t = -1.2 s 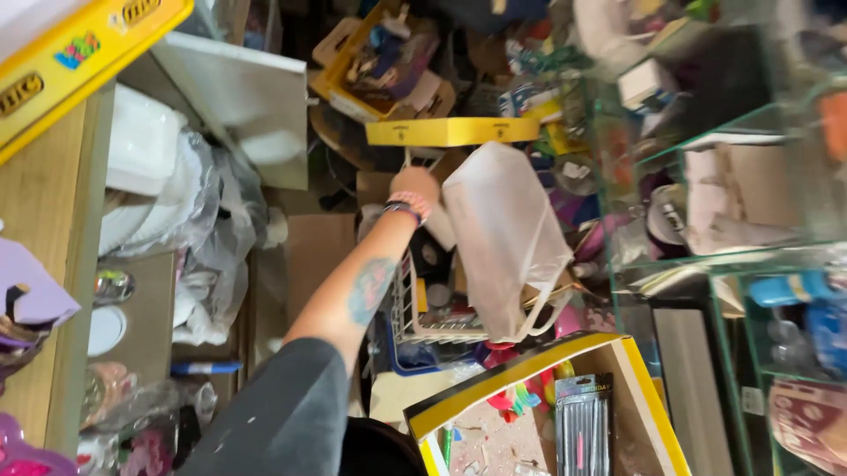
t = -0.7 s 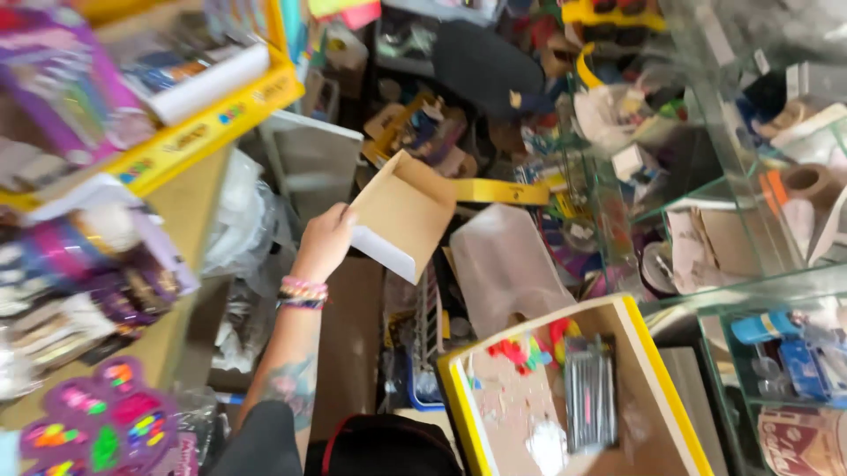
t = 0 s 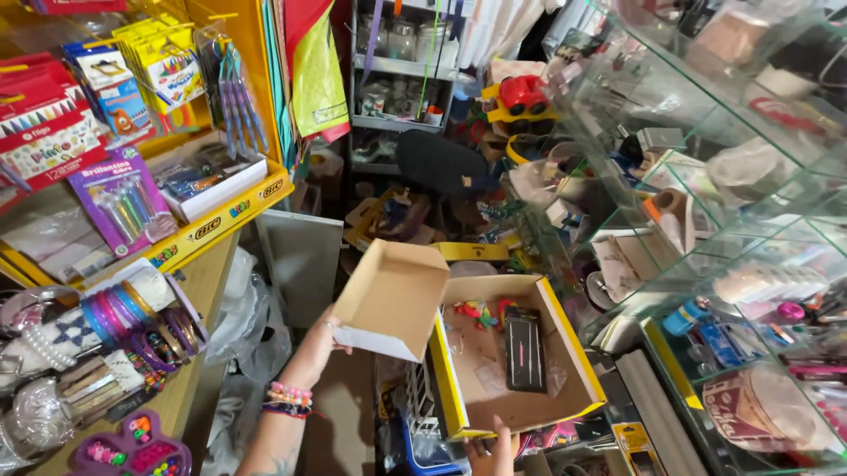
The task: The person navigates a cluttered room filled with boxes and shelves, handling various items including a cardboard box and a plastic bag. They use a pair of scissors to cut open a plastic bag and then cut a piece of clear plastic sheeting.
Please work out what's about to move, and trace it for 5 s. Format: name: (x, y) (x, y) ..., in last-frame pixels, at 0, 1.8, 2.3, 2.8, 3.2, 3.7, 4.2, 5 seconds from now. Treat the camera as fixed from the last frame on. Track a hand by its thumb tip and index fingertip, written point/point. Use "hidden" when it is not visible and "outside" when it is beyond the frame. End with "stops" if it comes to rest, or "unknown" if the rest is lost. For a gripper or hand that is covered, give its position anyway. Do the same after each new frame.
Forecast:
small brown cardboard tray box: (392, 299) outside outside outside outside outside stops
yellow and black open box with small items: (513, 354) (484, 366) stops
left hand: (339, 317)/(358, 313) outside outside outside outside outside outside outside

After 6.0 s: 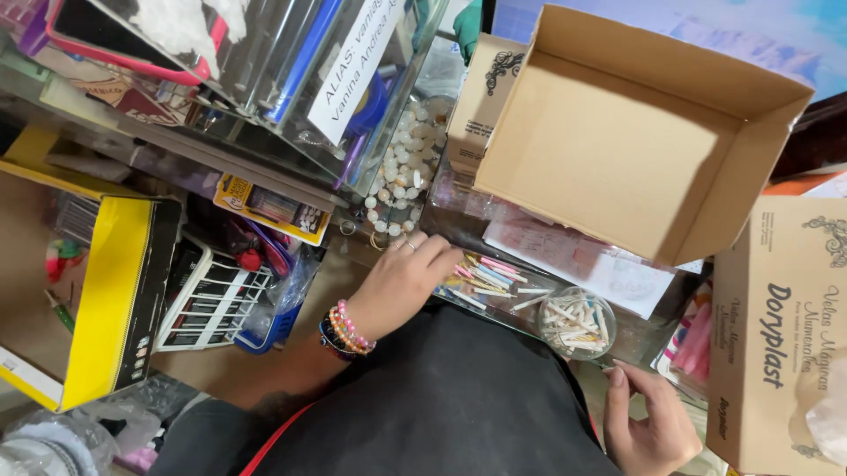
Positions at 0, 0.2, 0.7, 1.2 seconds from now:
left hand: (447, 270)/(459, 255) (458, 296)/(463, 291) (473, 286)/(479, 292) (475, 284)/(483, 285)
right hand: (623, 368)/(617, 367) (611, 360)/(607, 362) (599, 364)/(595, 366) (604, 367)/(600, 369)

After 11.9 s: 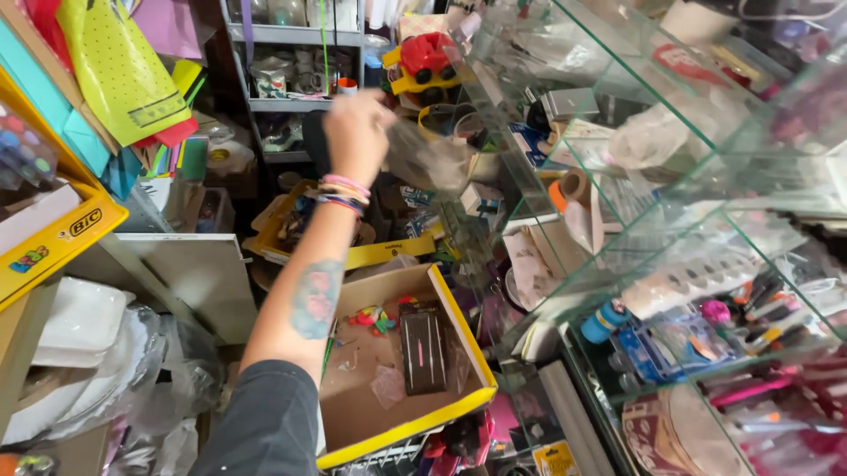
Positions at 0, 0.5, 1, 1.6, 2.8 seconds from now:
clear plastic bag: (423, 149) (482, 452) outside outside outside
left hand: (385, 117)/(385, 121) outside outside outside outside

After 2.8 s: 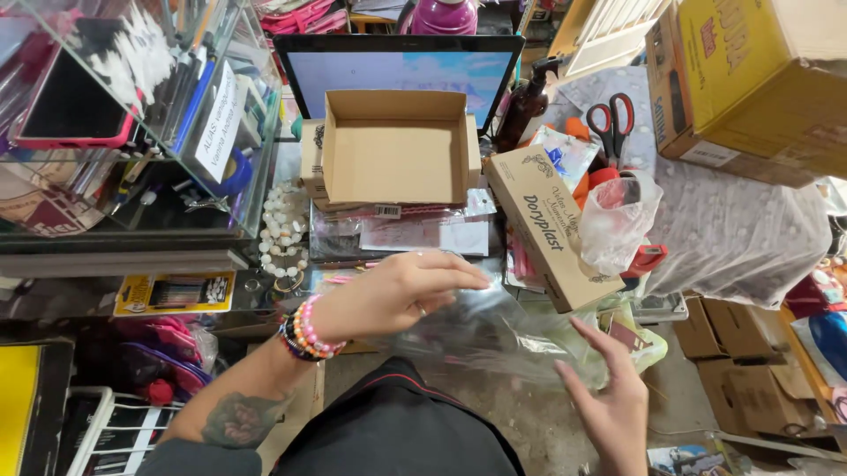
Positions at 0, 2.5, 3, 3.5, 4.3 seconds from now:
clear plastic bag: (503, 337) (458, 331) (368, 357) (273, 428) outside
red and black scissors: (611, 136) hidden hidden (405, 341) outside
left hand: (455, 303)/(487, 291) (363, 346)/(383, 330) (306, 344)/(286, 318) outside outside
right hand: (558, 365)/(576, 320) (697, 129)/(686, 94) unknown

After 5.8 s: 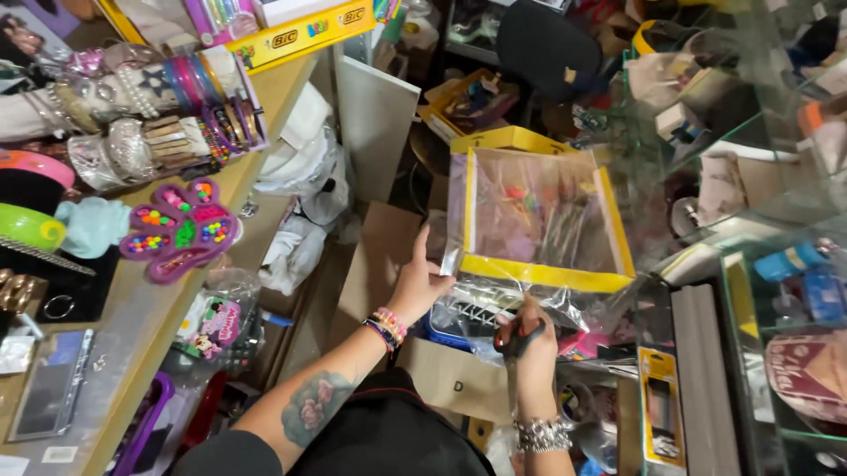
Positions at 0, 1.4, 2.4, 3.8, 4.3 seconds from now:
red and black scissors: (519, 336) (439, 356) (485, 377) (488, 369) (487, 379)
left hand: (454, 282)/(430, 231) (461, 298)/(475, 310) (474, 324)/(470, 307) stops
right hand: (512, 316)/(524, 294) (433, 371)/(417, 371) (476, 382)/(475, 428) (479, 376)/(488, 425) (485, 389)/(479, 433)

